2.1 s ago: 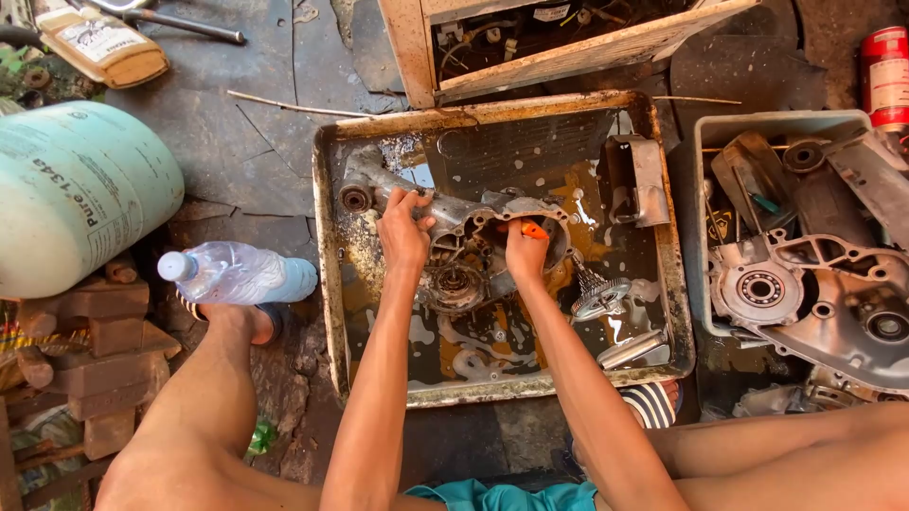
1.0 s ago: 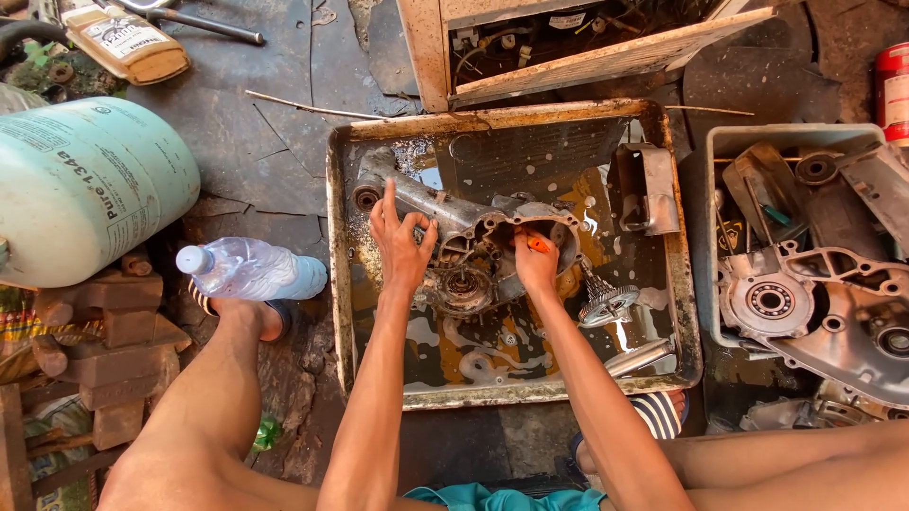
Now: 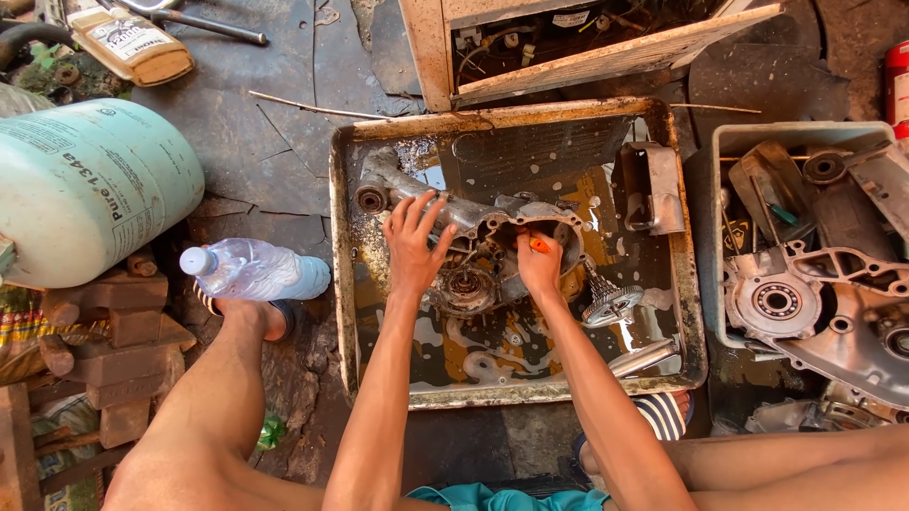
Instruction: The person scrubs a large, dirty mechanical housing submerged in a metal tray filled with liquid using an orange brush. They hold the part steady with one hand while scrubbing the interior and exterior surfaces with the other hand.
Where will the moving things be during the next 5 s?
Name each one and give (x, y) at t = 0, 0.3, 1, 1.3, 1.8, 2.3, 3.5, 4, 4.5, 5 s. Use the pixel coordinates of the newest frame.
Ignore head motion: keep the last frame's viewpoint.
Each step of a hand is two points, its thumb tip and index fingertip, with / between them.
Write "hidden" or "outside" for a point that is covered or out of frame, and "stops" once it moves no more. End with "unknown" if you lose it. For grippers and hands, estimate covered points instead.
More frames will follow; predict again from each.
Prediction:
orange-handled brush: (534, 241) (537, 246) (543, 238) (531, 252) (537, 256) (525, 249) (560, 357) (548, 359) (535, 282) (533, 283)
left hand: (454, 224)/(445, 202) (469, 228)/(459, 214) (469, 225)/(456, 197) (468, 225)/(454, 192) (468, 226)/(455, 194) (470, 225)/(455, 192) (467, 215)/(415, 178) (460, 222)/(389, 186) (464, 227)/(402, 189) (461, 227)/(399, 184)
right hand: (524, 233)/(514, 248) (529, 234)/(524, 255) (525, 236)/(516, 248) (519, 248)/(505, 248) (519, 248)/(505, 248) (517, 244)/(524, 257) (554, 340)/(554, 336) (543, 341)/(529, 345) (536, 275)/(542, 276) (527, 270)/(539, 267)

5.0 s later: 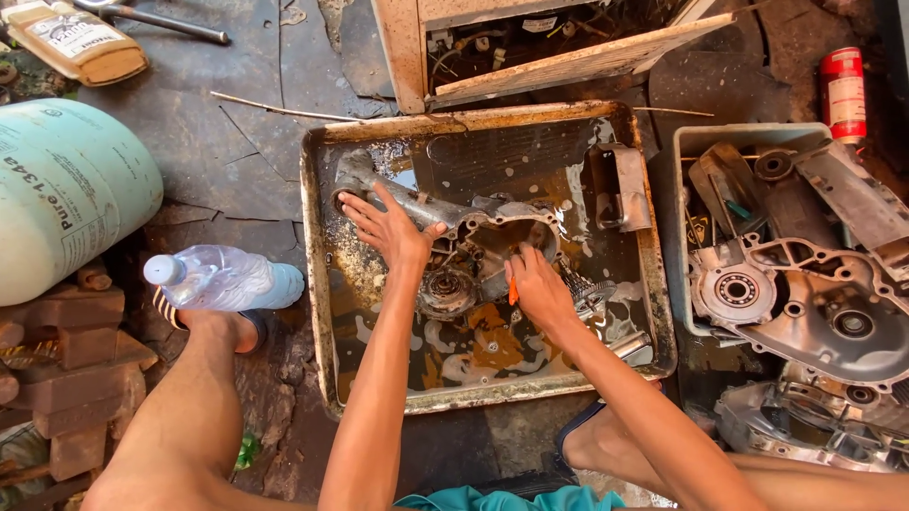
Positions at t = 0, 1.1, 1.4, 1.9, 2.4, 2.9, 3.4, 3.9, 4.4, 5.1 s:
orange-handled brush: (513, 284) (504, 270) (501, 268) (499, 260) (491, 259) (500, 261) (497, 264) (499, 264) (497, 261) (492, 259)
right hand: (507, 271)/(517, 268) (509, 258)/(510, 253) (510, 255)/(511, 255) (510, 260)/(507, 258) (503, 259)/(494, 258) (503, 253)/(498, 255) (502, 255)/(495, 258) (508, 255)/(498, 252) stops

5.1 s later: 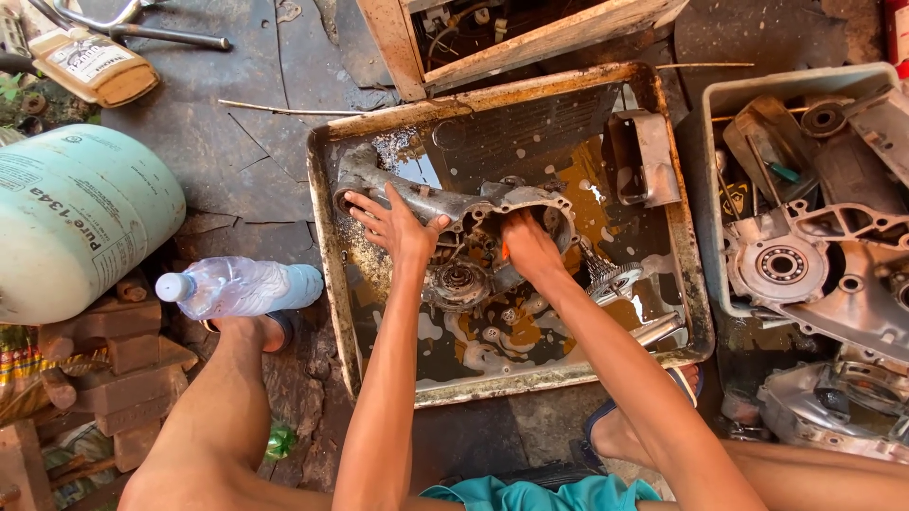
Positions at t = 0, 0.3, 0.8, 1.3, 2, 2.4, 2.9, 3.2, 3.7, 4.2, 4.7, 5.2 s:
orange-handled brush: (506, 246) (507, 253) (505, 252) (510, 258) (521, 238) (533, 245) (540, 247) (527, 284) (526, 289) (534, 247) (539, 257) (540, 249)
right hand: (511, 245)/(506, 233) (510, 257)/(507, 253) (518, 243)/(515, 237) (522, 245)/(522, 242) (518, 244)/(517, 252) (522, 229)/(512, 242) (528, 231)/(513, 237) (513, 267)/(501, 272) (512, 273)/(502, 283) (524, 236)/(513, 252) stops

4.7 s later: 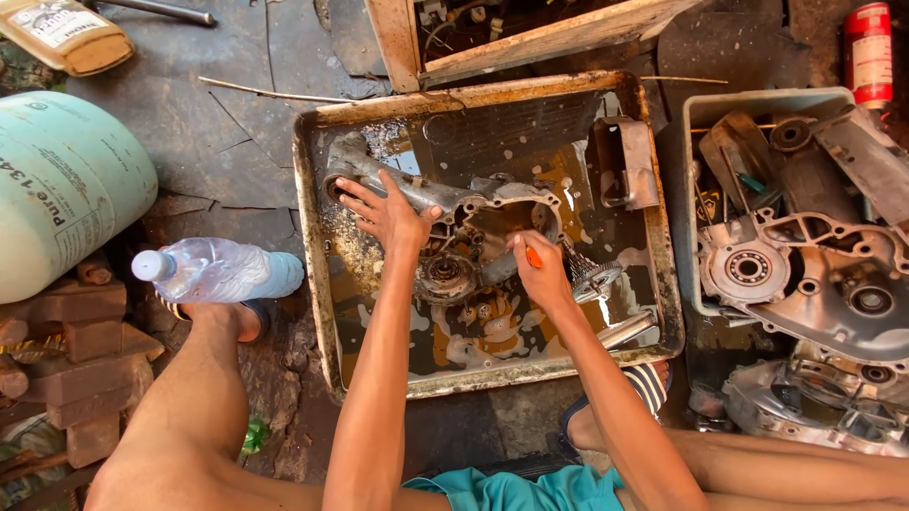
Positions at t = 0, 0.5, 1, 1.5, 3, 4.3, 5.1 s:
orange-handled brush: (528, 253) (529, 245) (531, 255) (508, 259) (512, 254) (505, 247) (500, 276)
right hand: (518, 236)/(506, 246) (520, 229)/(509, 245) (517, 242)/(502, 257) (496, 252)/(485, 271) (505, 240)/(496, 264) (494, 244)/(483, 267) (482, 263)/(490, 280)

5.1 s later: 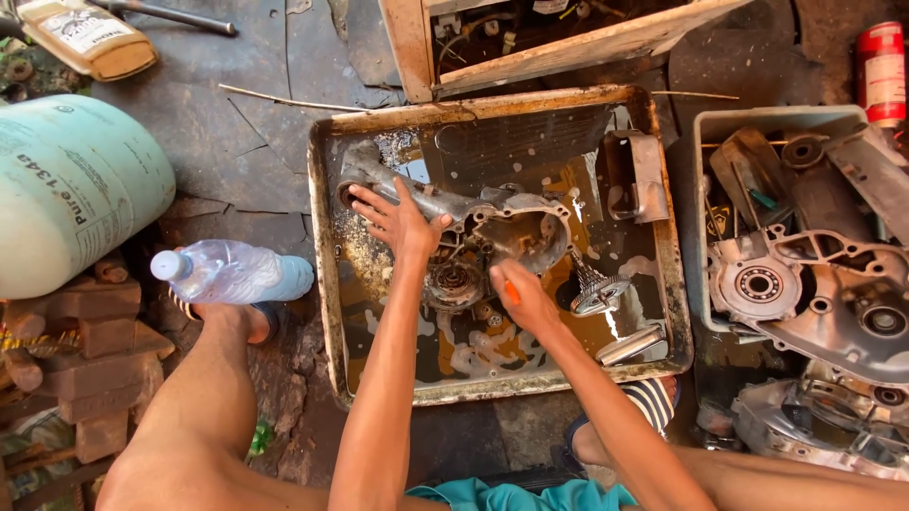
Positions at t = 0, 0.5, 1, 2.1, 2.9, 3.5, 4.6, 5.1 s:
orange-handled brush: (507, 285) (528, 247) (527, 236) (526, 227) (526, 227) (525, 266) (487, 242) (489, 238)
right hand: (490, 272)/(497, 290) (520, 227)/(512, 242) (519, 228)/(514, 237) (525, 222)/(519, 223) (523, 223)/(508, 226) (533, 251)/(520, 265) (481, 223)/(478, 262) (479, 227)/(480, 263)

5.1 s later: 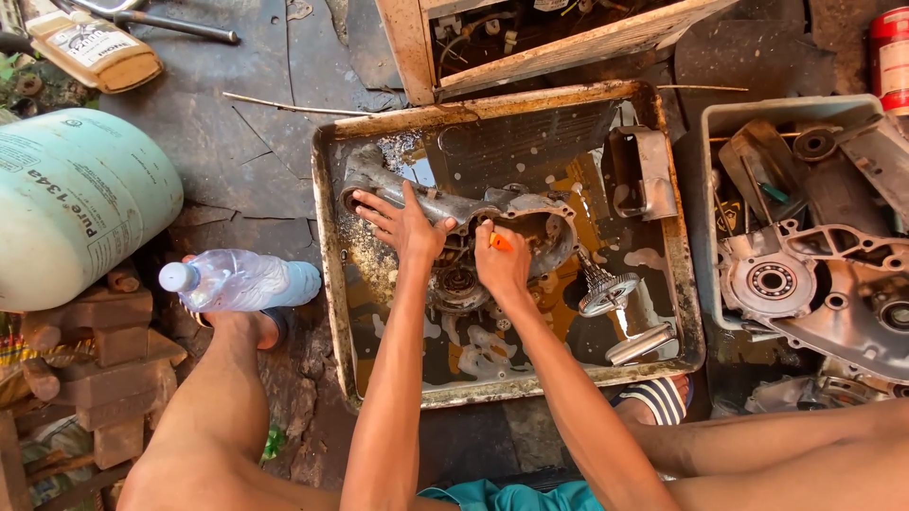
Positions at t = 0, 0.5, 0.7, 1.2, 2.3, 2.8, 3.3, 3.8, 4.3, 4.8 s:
orange-handled brush: (494, 238) (514, 230) (505, 232) (504, 228) (498, 229) (493, 236) (507, 227) (515, 250) (520, 259) (538, 247)
right hand: (484, 228)/(486, 264) (500, 227)/(503, 253) (493, 227)/(496, 252) (493, 224)/(492, 255) (484, 222)/(481, 253) (484, 227)/(479, 258) (495, 219)/(495, 252) (509, 244)/(506, 271) (509, 247)/(499, 277) (528, 227)/(512, 253)

